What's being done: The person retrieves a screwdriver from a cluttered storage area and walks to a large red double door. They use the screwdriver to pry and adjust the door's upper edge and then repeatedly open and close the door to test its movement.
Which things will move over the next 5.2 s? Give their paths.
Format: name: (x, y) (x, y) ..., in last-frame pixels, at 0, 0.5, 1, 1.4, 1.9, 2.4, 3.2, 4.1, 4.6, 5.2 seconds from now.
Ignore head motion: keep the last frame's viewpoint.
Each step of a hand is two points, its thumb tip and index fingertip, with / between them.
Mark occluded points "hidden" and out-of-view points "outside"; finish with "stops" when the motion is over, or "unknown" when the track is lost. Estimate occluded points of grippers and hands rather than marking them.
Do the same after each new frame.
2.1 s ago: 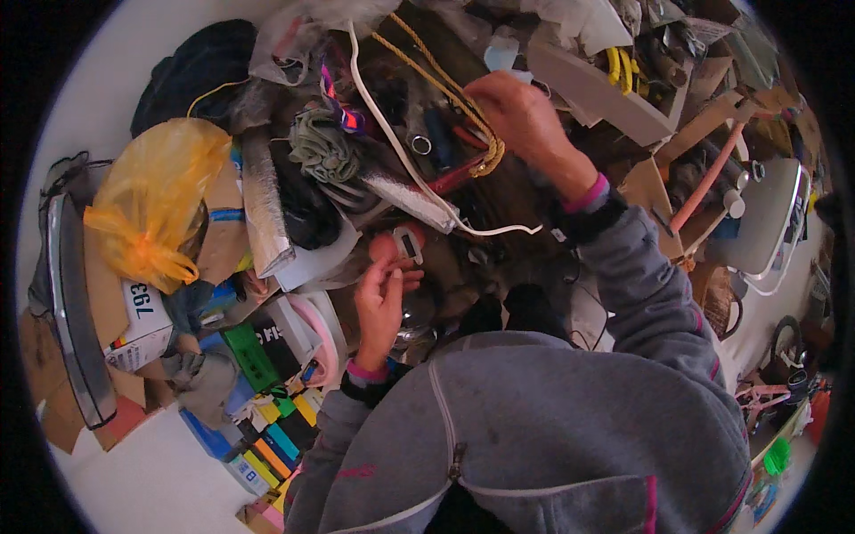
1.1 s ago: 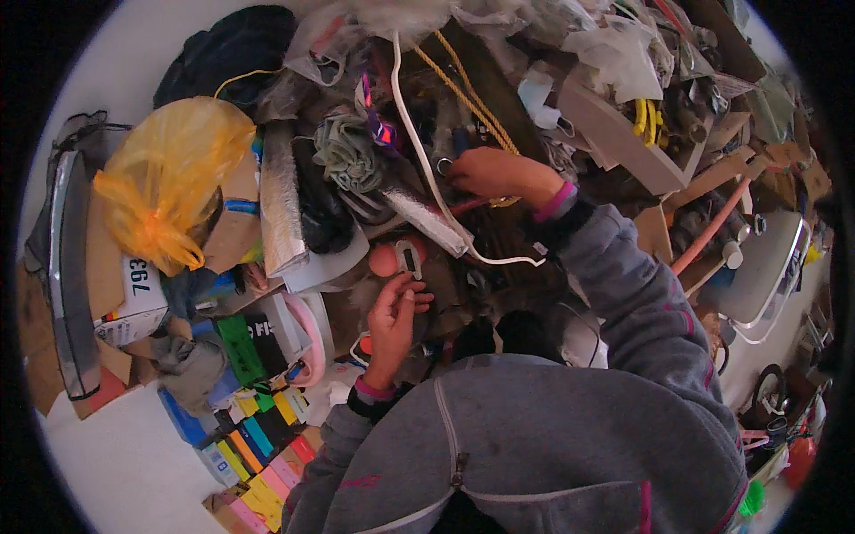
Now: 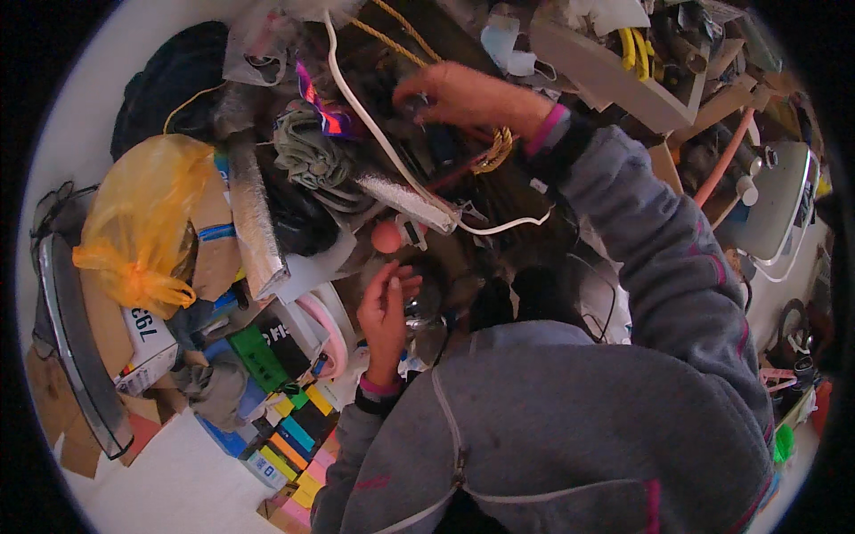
blue-handled screwdriver: (440, 140) (440, 140) (440, 140) (440, 140) (440, 140) hidden hidden (394, 103) (445, 49) (721, 116)
small shiny metal ring: (414, 104) (443, 44) (460, 66) (467, 70) (473, 68) (471, 81) (466, 104) stops
left hand: (394, 280)/(396, 263) (403, 281)/(406, 263) (403, 282)/(406, 266) (404, 284)/(408, 268) (404, 288)/(409, 273) (399, 289)/(405, 274) (394, 297)/(400, 282) (388, 300)/(392, 286) (397, 289)/(403, 275) (420, 273)/(428, 259)
right hand: (419, 121)/(395, 103) (438, 55)/(424, 48) (460, 81)/(440, 63) (470, 80)/(452, 67) (484, 69)/(464, 60) (434, 109)/(429, 105) (414, 118)/(419, 115) (391, 110)/(401, 109) (457, 17)/(450, 20) (698, 79)/(691, 69)

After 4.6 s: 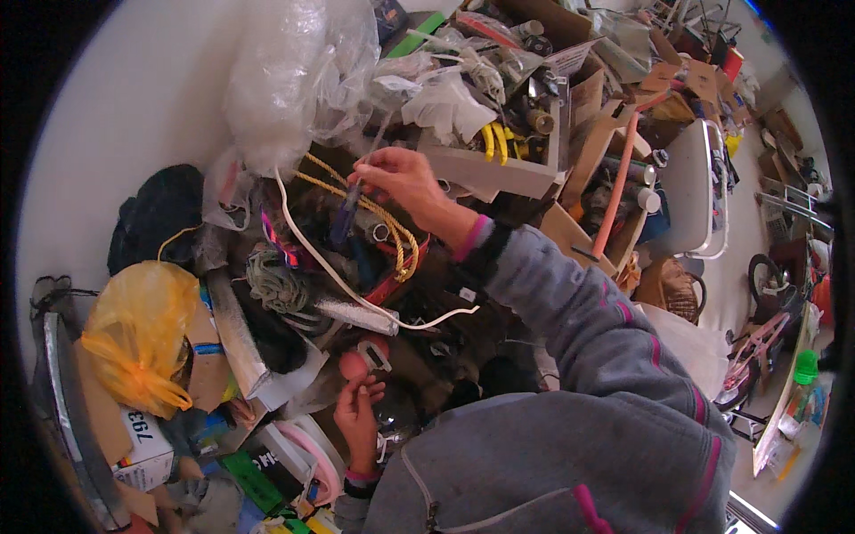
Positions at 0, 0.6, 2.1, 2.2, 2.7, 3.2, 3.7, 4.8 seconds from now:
yellow and black screwdriver: hidden hidden hidden hidden hidden hidden (541, 113) (293, 516)
blue-handled screwdriver: (354, 195) (563, 157) (433, 141) (436, 140) (390, 266) (357, 273) (359, 257) hidden
left hand: (362, 387)/(364, 375) (377, 368)/(381, 357) (391, 365)/(395, 356) (391, 363)/(396, 354) (392, 334)/(399, 313) (372, 271)/(386, 289) (393, 350)/(416, 347) (483, 511)/(482, 503)
right hand: (360, 168)/(358, 170) (544, 138)/(539, 133) (443, 160)/(434, 133) (447, 162)/(441, 138) (367, 253)/(352, 277) (514, 144)/(521, 135) (525, 123)/(542, 115) (307, 519)/(288, 512)

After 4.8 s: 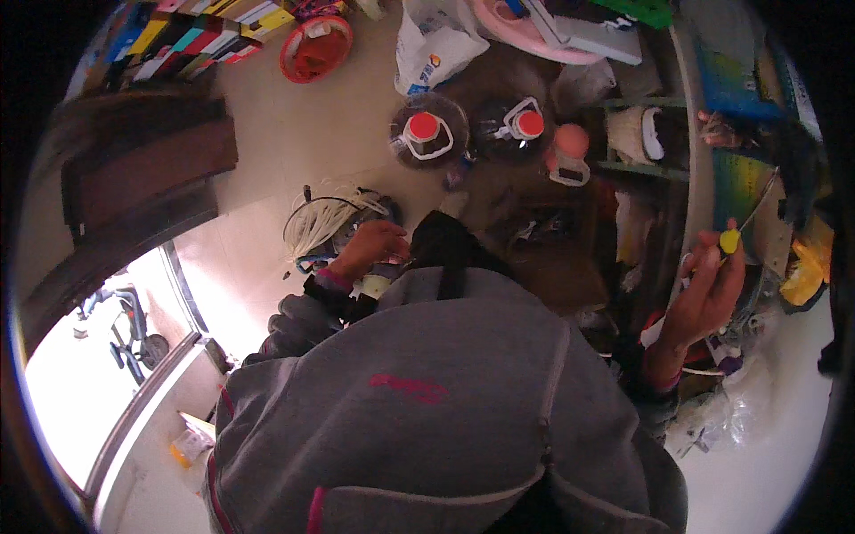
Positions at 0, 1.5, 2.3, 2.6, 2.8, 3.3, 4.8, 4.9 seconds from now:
yellow and black screwdriver: (731, 240) (610, 24) outside (131, 25) (99, 71) (78, 240) (189, 375) (188, 370)
left hand: (399, 240)/(405, 236) (263, 184)/(269, 186) (203, 170)/(210, 170) (201, 201)/(208, 198) (203, 230)/(209, 225) (227, 285)/(230, 280) (213, 208)/(221, 206) (211, 200)/(218, 197)
right hand: (715, 250)/(732, 226) (601, 45)/(609, 12) outside (130, 31)/(131, 22) (103, 74)/(100, 71) (80, 237)/(76, 244) (183, 370)/(194, 376) (181, 366)/(192, 373)

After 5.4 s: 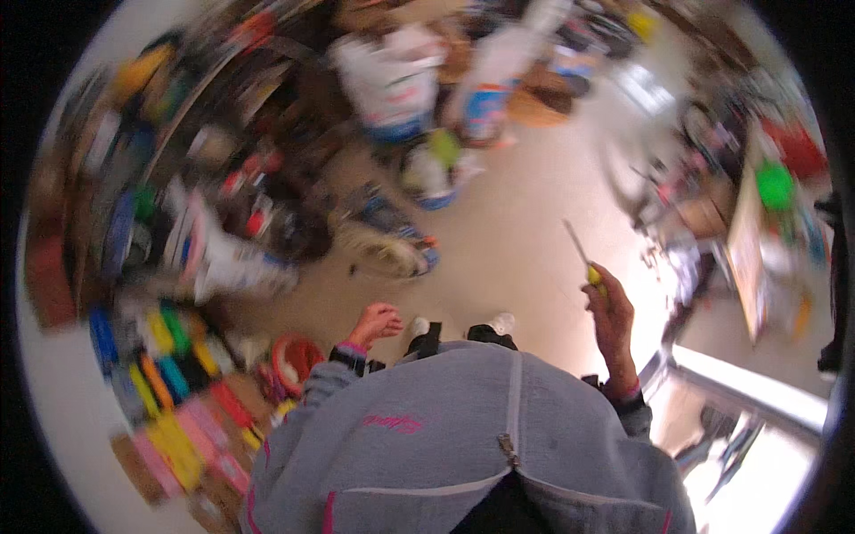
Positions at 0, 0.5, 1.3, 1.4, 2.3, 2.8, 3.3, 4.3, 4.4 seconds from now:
yellow and black screwdriver: (593, 275) (710, 353) (704, 492) (704, 503) outside outside outside outside outside
left hand: (394, 311)/(398, 309) (579, 243)/(578, 246) (711, 420)/(707, 421) (711, 433)/(707, 435) (702, 500)/(705, 496) outside outside outside outside
right hand: (588, 290)/(591, 266) (702, 361)/(713, 354) (702, 493)/(700, 497) (702, 503)/(700, 505) outside outside outside outside outside

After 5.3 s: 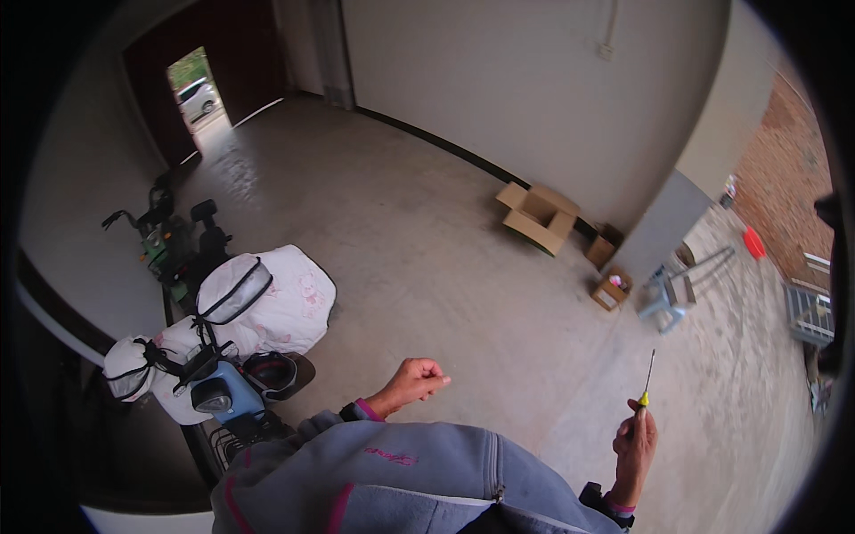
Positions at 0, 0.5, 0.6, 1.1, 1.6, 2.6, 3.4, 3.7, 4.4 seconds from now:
yellow and black screwdriver: (644, 400) (468, 189) (452, 166) (375, 104) (286, 102) (210, 120) (190, 121) (182, 125) (178, 116)
left hand: (445, 380)/(436, 385) (379, 257)/(376, 264) (361, 234)/(359, 241) (325, 161)/(327, 161) (286, 106)/(286, 105) (211, 120)/(213, 121) (190, 121)/(191, 122) (184, 124)/(185, 126) (180, 115)/(180, 115)
right hand: (643, 409)/(628, 403) (474, 194)/(466, 197) (457, 169)/(450, 174) (379, 106)/(376, 107) (293, 99)/(289, 102) (232, 102)/(231, 106) (222, 100)/(221, 102) (210, 102)/(209, 104) (210, 98)/(209, 100)

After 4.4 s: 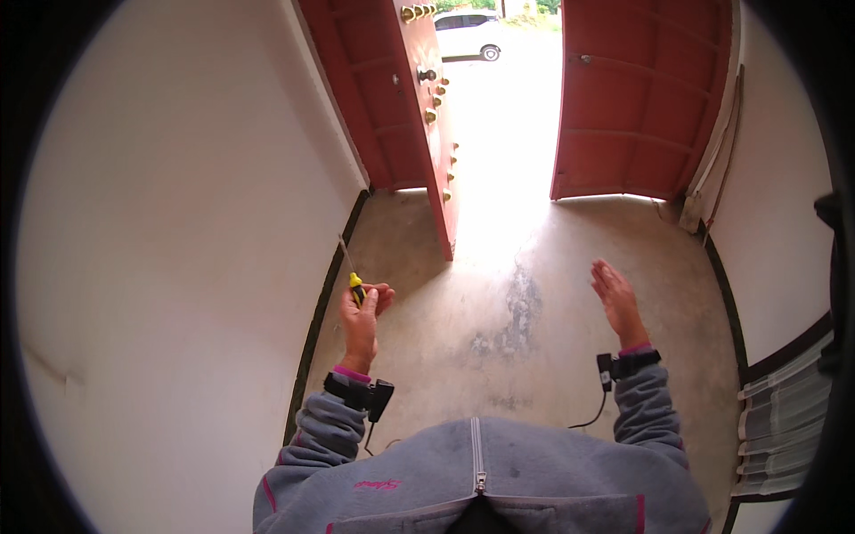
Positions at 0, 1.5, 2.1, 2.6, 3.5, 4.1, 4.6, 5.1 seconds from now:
yellow and black screwdriver: (355, 282) (395, 104) (395, 106) (384, 103) (356, 125) (387, 101) (426, 86) (446, 86)
red door leaf with brass studs: (430, 113) (387, 93) (380, 93) (386, 88) (473, 65) (497, 95) (505, 106) (493, 110)
left hand: (372, 289)/(372, 286) (387, 100)/(384, 101) (388, 101)/(381, 103) (386, 102)/(381, 103) (355, 124)/(361, 128) (387, 99)/(391, 101) (426, 85)/(429, 86) (445, 86)/(449, 86)
right hand: (609, 272)/(598, 261) (440, 86)/(443, 87) (439, 87)/(439, 89) (465, 90)/(464, 90) (482, 146)/(481, 150) (450, 171)/(448, 179) (432, 161)/(432, 171) (429, 140)/(432, 148)

